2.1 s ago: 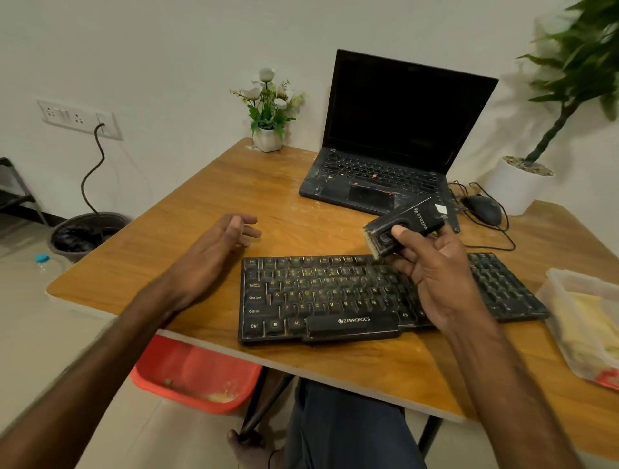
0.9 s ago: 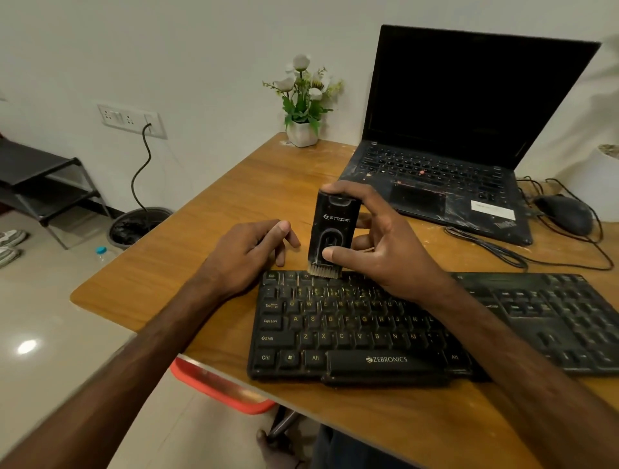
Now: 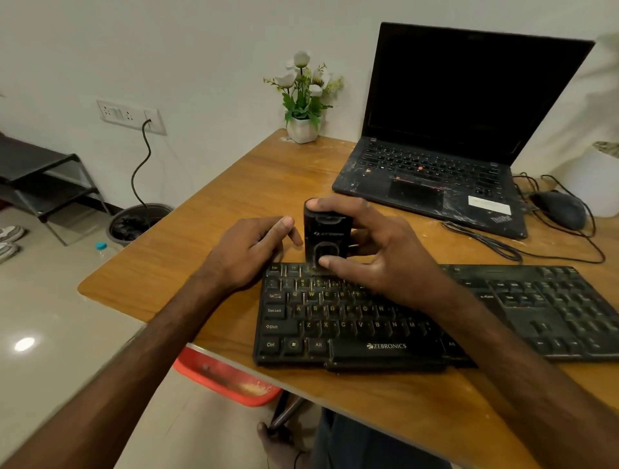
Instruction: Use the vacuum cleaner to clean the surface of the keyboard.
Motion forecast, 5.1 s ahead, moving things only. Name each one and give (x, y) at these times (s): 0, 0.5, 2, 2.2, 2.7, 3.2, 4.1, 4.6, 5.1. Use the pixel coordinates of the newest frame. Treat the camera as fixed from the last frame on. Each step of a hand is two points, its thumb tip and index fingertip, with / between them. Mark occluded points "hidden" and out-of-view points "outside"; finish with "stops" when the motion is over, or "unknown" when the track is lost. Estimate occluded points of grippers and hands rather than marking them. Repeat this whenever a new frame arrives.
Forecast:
small black handheld keyboard cleaner with brush: (327, 235) (341, 219) (288, 251) (316, 224) (307, 233) (356, 229) (364, 243) (370, 231) (359, 243)
left hand: (288, 214)/(302, 243) (287, 211)/(300, 241) (263, 188)/(295, 229) (259, 191)/(293, 219) (264, 192)/(296, 223) (285, 213)/(300, 251) (284, 212)/(297, 255) stops
right hand: (325, 260)/(315, 202) (339, 241)/(329, 187) (291, 263)/(272, 210) (315, 240)/(301, 187) (307, 254)/(295, 198) (352, 250)/(344, 197) (363, 263)/(356, 210) (367, 245)/(353, 195) (359, 258)/(348, 206)

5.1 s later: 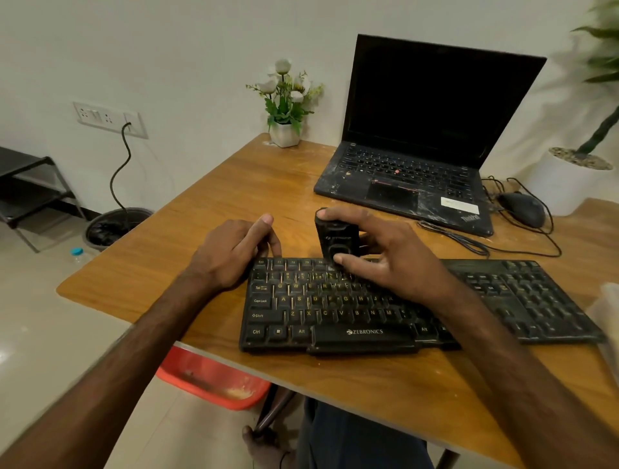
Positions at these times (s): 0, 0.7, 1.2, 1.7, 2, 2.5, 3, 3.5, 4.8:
small black handheld keyboard cleaner with brush: (338, 240) (343, 229) (343, 239) (362, 224) (359, 228) (361, 238) (377, 226) (382, 230) (405, 223)
right hand: (338, 254)/(327, 205) (342, 246)/(330, 200) (341, 258)/(334, 206) (360, 241)/(351, 192) (357, 244)/(344, 196) (360, 255)/(351, 207) (372, 244)/(370, 194) (379, 247)/(366, 203) (395, 248)/(400, 190)

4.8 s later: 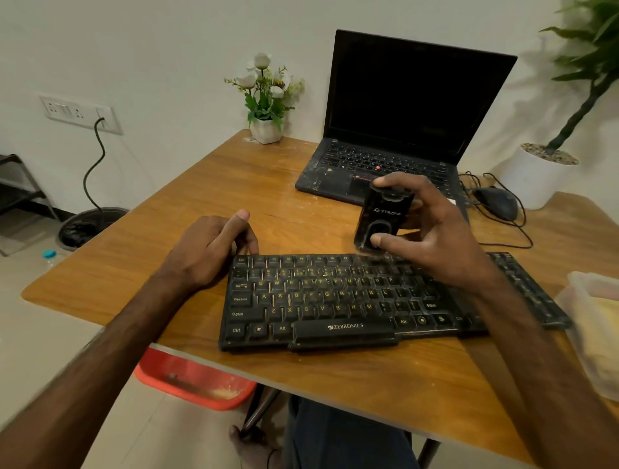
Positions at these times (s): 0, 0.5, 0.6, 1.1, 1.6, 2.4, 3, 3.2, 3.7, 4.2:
small black handheld keyboard cleaner with brush: (383, 217) (352, 235) (322, 236) (341, 231) (370, 231) (377, 240) (378, 258) (381, 253) (376, 272) (363, 250)
left hand: (245, 209)/(258, 253) (251, 211)/(260, 255) (252, 214)/(259, 257) (257, 218)/(255, 255) (256, 217)/(256, 254) (273, 344)/(273, 230) (282, 318)/(271, 236) (283, 316)/(269, 237) (282, 305)/(270, 236) (278, 300)/(269, 238)
right hand: (375, 242)/(378, 184) (349, 255)/(344, 202) (321, 258)/(312, 205) (336, 253)/(330, 201) (369, 250)/(364, 196) (370, 260)/(368, 209) (373, 280)/(367, 227) (380, 274)/(375, 220) (376, 294)/(372, 238) (357, 271)/(358, 217)

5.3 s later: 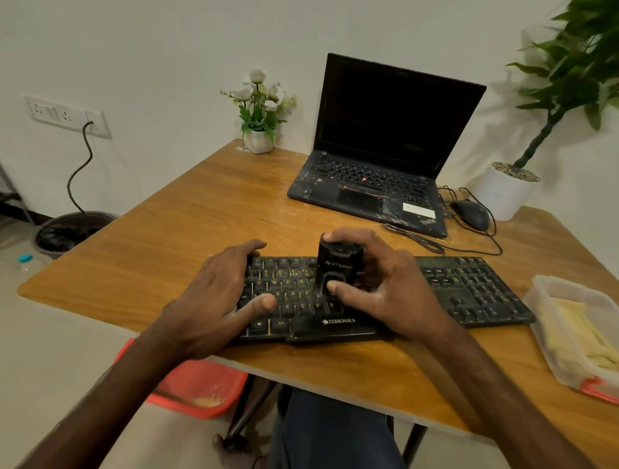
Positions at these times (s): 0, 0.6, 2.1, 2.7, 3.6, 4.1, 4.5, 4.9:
small black handheld keyboard cleaner with brush: (338, 268) (341, 247) (328, 242) (331, 256) (368, 239) (293, 254) (305, 243) (306, 243)
right hand: (332, 285)/(332, 235) (331, 266)/(335, 215) (320, 258)/(322, 207) (323, 277)/(325, 225) (360, 245)/(387, 207) (286, 272)/(285, 216) (297, 259)/(296, 206) (300, 257)/(296, 205)

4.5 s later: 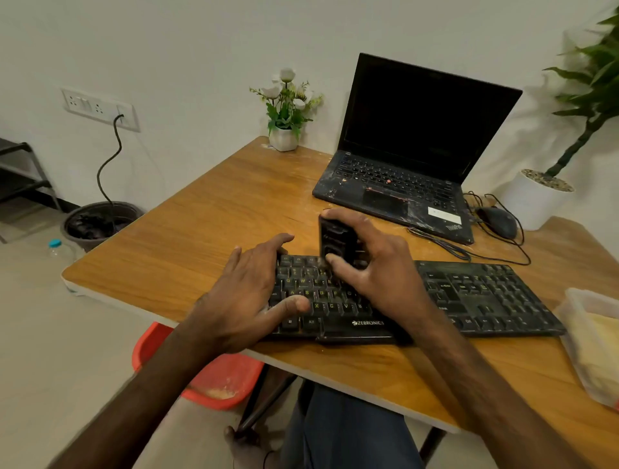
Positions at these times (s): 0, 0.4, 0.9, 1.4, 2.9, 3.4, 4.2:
small black handheld keyboard cleaner with brush: (338, 242) (338, 241) (315, 251) (322, 231) (299, 284) (327, 264) (343, 264)
left hand: (306, 295)/(292, 235) (306, 297)/(291, 236) (309, 307)/(289, 232) (301, 338)/(281, 224) (292, 363)/(272, 218) (296, 365)/(276, 219) (294, 366)/(278, 223)
right hand: (327, 257)/(330, 205) (331, 255)/(331, 204) (310, 267)/(308, 215) (314, 248)/(316, 197) (289, 301)/(282, 243) (319, 280)/(325, 227) (333, 283)/(344, 225)

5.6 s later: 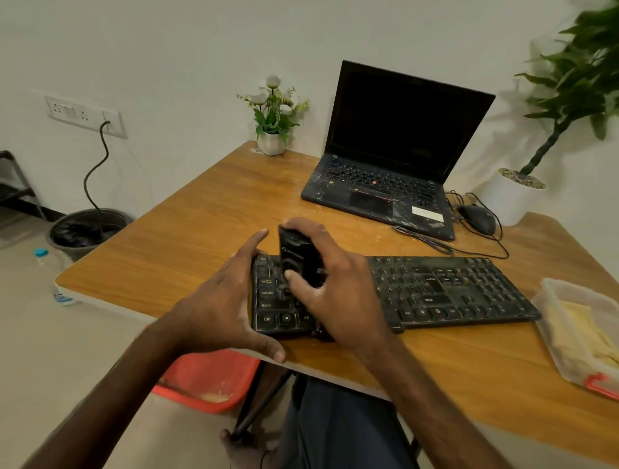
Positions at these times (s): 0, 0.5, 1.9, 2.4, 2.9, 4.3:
small black handheld keyboard cleaner with brush: (299, 256) (265, 236) (312, 264) (273, 264) (307, 261) (491, 287)
left hand: (289, 361)/(269, 223) (290, 359)/(252, 216) (289, 360)/(261, 218) (288, 354)/(267, 217) (283, 361)/(256, 218) (298, 323)/(261, 221)
right hand: (291, 271)/(292, 218) (261, 243)/(268, 195) (304, 280)/(314, 228) (266, 280)/(264, 226) (302, 279)/(307, 225) (487, 292)/(520, 260)

